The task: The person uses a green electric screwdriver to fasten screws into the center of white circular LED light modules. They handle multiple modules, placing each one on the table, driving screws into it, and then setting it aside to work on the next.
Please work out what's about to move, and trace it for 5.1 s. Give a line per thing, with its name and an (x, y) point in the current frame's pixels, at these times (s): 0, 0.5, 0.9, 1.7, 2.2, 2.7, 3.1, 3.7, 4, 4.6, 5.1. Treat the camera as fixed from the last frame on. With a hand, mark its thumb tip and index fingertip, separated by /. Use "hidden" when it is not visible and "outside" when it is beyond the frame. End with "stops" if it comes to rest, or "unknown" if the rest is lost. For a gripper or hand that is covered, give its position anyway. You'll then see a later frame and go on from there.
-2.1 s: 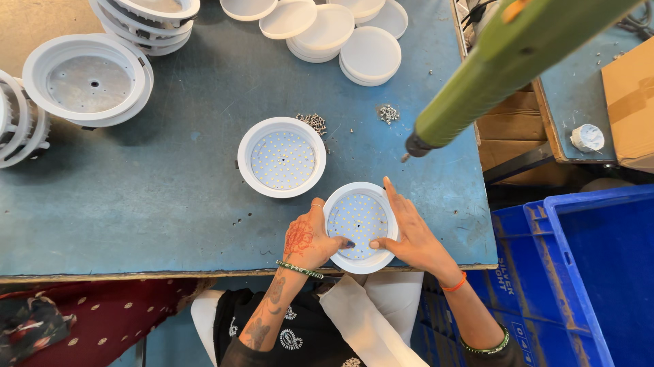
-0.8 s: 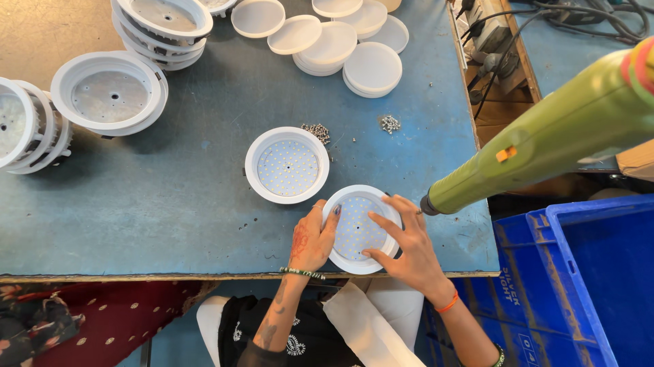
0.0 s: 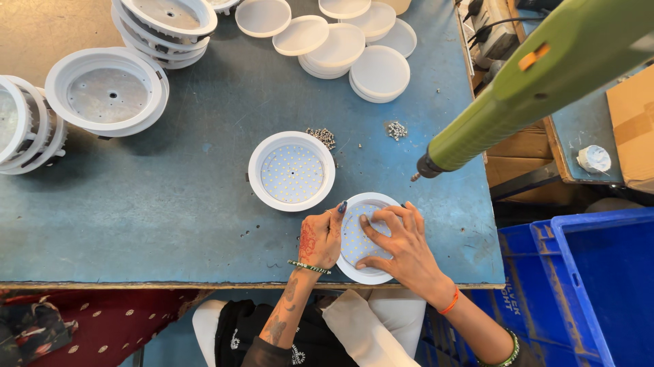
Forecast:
green electric screwdriver: (531, 76) (531, 76) (531, 76) (575, 169) (585, 188) (500, 215) (490, 211) (488, 201) (486, 207) (490, 209) (493, 214)
left hand: (343, 204)/(337, 228) (341, 203)/(336, 222) (338, 200)/(331, 225) (354, 206)/(348, 214) (356, 211)/(347, 196) (361, 221)/(347, 190) (359, 220)/(349, 199) (361, 219)/(349, 207) (359, 219)/(348, 207) (362, 223)/(347, 209) (363, 240)/(343, 209)
right hand: (359, 268)/(360, 224) (359, 267)/(358, 221) (396, 221)/(392, 206) (540, 210)/(516, 150) (610, 231)/(572, 155) (498, 244)/(484, 177) (493, 241)/(473, 178) (491, 233)/(461, 176) (488, 237)/(459, 179) (488, 242)/(461, 180) (488, 245)/(462, 182)

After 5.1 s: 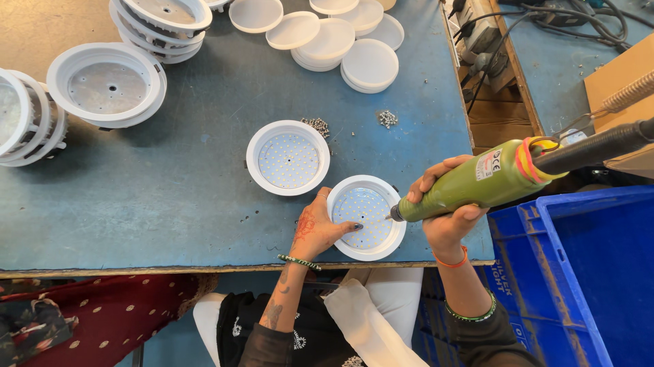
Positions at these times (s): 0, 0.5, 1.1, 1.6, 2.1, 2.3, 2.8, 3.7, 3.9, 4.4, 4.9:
green electric screwdriver: (475, 183) (524, 159) (476, 61) stops
right hand: (473, 216)/(449, 163) (465, 224)/(488, 152) (376, 234)/(381, 206) (374, 230)/(381, 206) (375, 226)/(378, 202) (377, 225)/(379, 198) (374, 232)/(378, 185) (372, 225)/(375, 178) (371, 225)/(376, 177) (370, 222)/(377, 181) (417, 188)/(421, 187)

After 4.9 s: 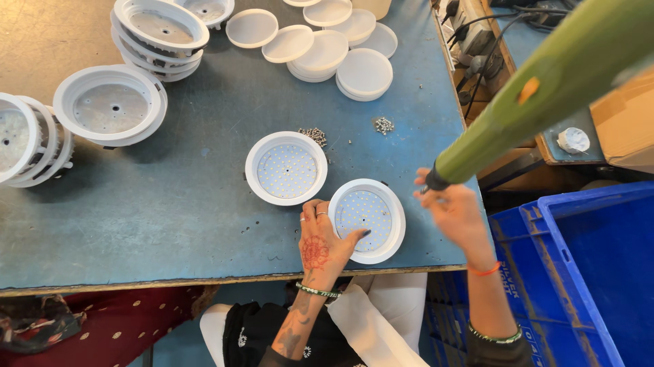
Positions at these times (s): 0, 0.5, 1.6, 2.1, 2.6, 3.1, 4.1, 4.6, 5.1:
green electric screwdriver: (542, 92) (496, 54) (535, 145) (528, 146) (524, 146) (525, 154) (495, 179) (463, 212) (447, 213)
small metal screw: hidden hidden hidden hidden hidden (374, 218) (381, 233) (376, 239) (377, 238)
left hand: (368, 232)/(333, 205) (328, 204)/(326, 203) (302, 164)/(301, 158) (326, 156)/(326, 158) (343, 143)/(341, 137) (365, 214)/(369, 205) (387, 244)/(368, 205) (358, 252)/(370, 237) (362, 253)/(371, 238)
right hand: (415, 192)/(419, 191) (419, 121)/(442, 84) (526, 170)/(500, 124) (507, 173)/(484, 133) (509, 170)/(485, 138) (534, 190)/(478, 142) (532, 208)/(457, 168) (483, 237)/(431, 196) (469, 238)/(422, 198)

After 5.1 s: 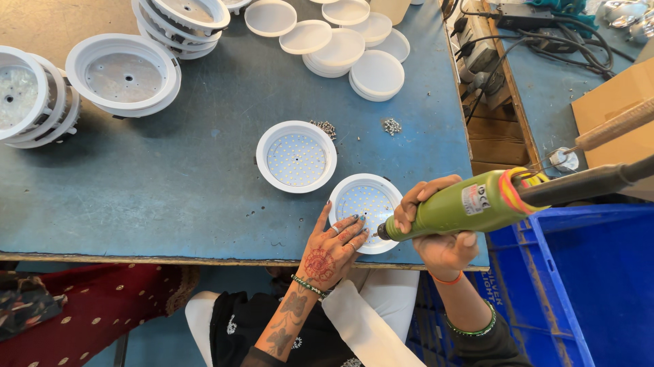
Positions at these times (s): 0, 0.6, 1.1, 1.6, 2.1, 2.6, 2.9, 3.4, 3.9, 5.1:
green electric screwdriver: (462, 207) (458, 198) (465, 198) (461, 202) (451, 197) (449, 196) (468, 192) (514, 181) (587, 65) (493, 172)
left hand: (357, 249)/(367, 235) (355, 245)/(366, 232) (358, 244)/(367, 233) (360, 243)/(368, 235) (357, 244)/(366, 235) (356, 242)/(366, 235) (359, 242)/(367, 234) (328, 209)/(321, 191) (369, 216)/(328, 185) (371, 223)/(340, 188)
right hand: (473, 236)/(427, 197) (469, 225)/(425, 188) (472, 226)/(430, 188) (468, 231)/(427, 193) (456, 224)/(418, 190) (454, 224)/(417, 190) (476, 222)/(435, 182) (530, 219)/(481, 168) (551, 157)/(562, 83) (496, 201)/(452, 173)

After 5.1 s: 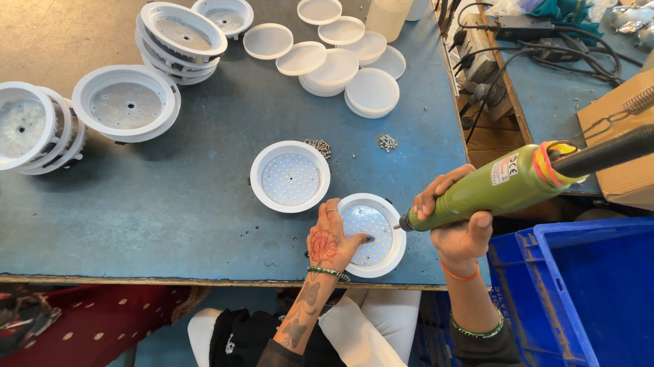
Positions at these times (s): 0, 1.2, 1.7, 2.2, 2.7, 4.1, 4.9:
green electric screwdriver: (485, 190) (466, 190) (473, 187) (467, 188) (459, 176) (463, 181) (508, 176)
right hand: (487, 220)/(446, 189) (467, 216)/(428, 194) (479, 216)/(433, 191) (464, 213)/(432, 187) (466, 200)/(424, 184) (471, 207)/(425, 189) (528, 209)/(475, 168)

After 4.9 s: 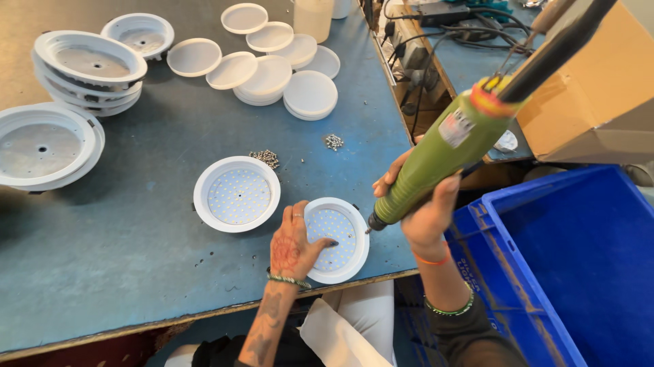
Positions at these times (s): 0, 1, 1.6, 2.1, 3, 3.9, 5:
green electric screwdriver: (441, 155) (437, 183) (437, 186) (437, 187) (439, 181) stops
white circular LED light module: (331, 241) (331, 217) (336, 219) (334, 219) (326, 215) stops
left hand: (334, 242)/(306, 203) (327, 216)/(300, 178) (339, 236)/(304, 188) (337, 234)/(303, 187) (344, 237)/(346, 234) (322, 216)/(321, 212) (341, 236)/(336, 220)
right hand: (461, 183)/(413, 152) (457, 209)/(397, 191) (456, 210)/(398, 192) (459, 208)/(398, 191) (462, 204)/(401, 187) (461, 206)/(397, 188) (463, 203)/(391, 194)

